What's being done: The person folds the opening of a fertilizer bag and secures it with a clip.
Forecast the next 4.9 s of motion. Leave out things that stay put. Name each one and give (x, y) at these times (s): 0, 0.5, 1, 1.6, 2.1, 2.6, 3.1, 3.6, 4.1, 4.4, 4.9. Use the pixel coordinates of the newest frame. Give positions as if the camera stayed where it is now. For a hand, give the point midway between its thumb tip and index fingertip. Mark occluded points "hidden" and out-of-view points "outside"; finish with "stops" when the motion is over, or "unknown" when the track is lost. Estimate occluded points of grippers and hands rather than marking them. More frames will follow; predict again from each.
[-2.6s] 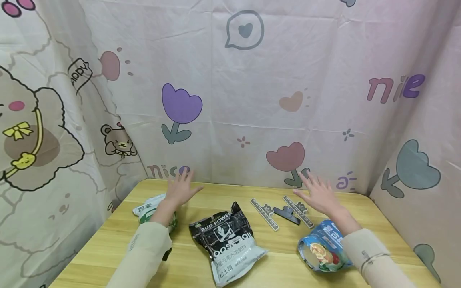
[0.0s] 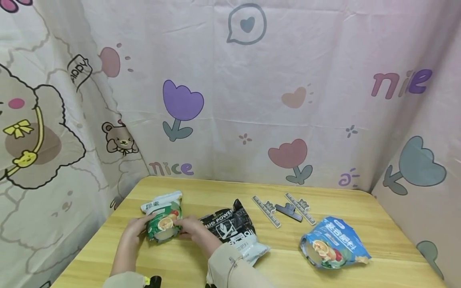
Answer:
green and white fertilizer bag: (164, 218) (165, 218) (168, 215) (170, 210) (169, 210) (167, 213) (162, 216) (169, 211) stops
right hand: (168, 225) (169, 226) (171, 227) (172, 228) (174, 214) (177, 195) (174, 198) (178, 194) (179, 193) (180, 189) (176, 187)

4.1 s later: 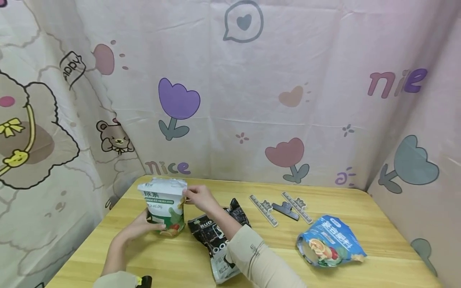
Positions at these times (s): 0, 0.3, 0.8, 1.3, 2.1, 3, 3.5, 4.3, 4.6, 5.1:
left hand: (155, 215) (145, 204) (136, 188) (135, 187) (138, 191) (139, 192) (141, 194) (154, 199) (155, 202) (156, 204)
right hand: (176, 193) (176, 189) (172, 187) (170, 199) (173, 199) (174, 199) (173, 199) (169, 202) stops

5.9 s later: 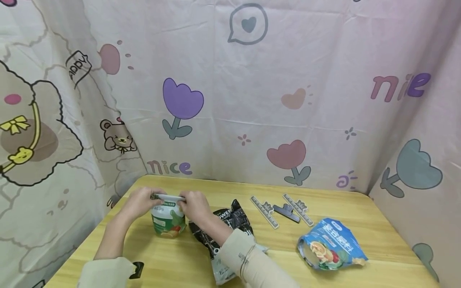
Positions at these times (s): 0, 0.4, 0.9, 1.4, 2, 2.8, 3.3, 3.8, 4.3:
left hand: (158, 203) (164, 198) (162, 197) (157, 196) (149, 194) (161, 204) (161, 205) (153, 201) (149, 201)

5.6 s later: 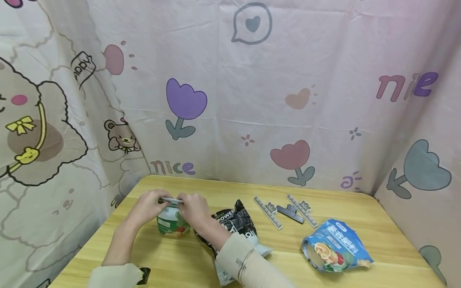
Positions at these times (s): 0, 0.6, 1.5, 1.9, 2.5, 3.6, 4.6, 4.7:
left hand: (163, 205) (167, 202) (166, 200) (160, 199) (157, 200) (153, 201) stops
right hand: (171, 203) (169, 202) (175, 203) (175, 204) (174, 204) (173, 206) (202, 202) (214, 197)

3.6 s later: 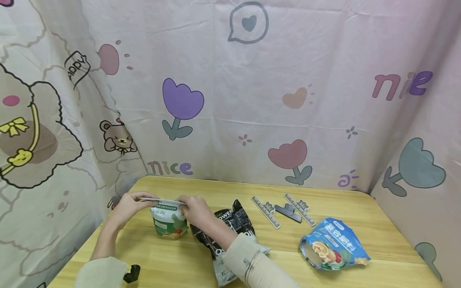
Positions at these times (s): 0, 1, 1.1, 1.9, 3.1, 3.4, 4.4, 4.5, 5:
white piano-key pattern clip: (267, 211) (267, 211) (266, 211) (266, 212) (265, 210) (264, 205) (228, 181) (221, 179) (188, 180)
right hand: (171, 207) (200, 202) (212, 198) (266, 209) (262, 208) (260, 202) (228, 178) (222, 177) (191, 177)

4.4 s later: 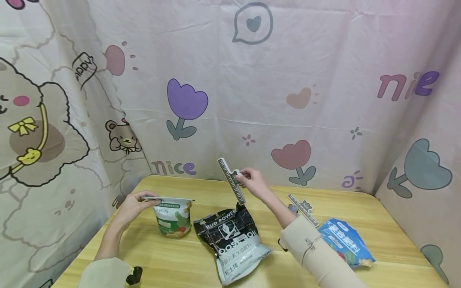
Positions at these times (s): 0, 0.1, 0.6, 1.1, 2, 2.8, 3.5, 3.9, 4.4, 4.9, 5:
white piano-key pattern clip: (232, 181) (225, 179) (193, 179) (172, 187) (167, 196) (166, 197) (169, 199) (170, 198) (171, 195) (174, 186) (175, 184)
left hand: (153, 201) (153, 201) (153, 201) (152, 197) (153, 197) (153, 199) (150, 207) (156, 213) stops
right hand: (232, 177) (225, 177) (195, 176) (172, 187) (160, 196) (158, 196) (182, 204) (185, 208) (181, 205) (184, 197) (183, 197)

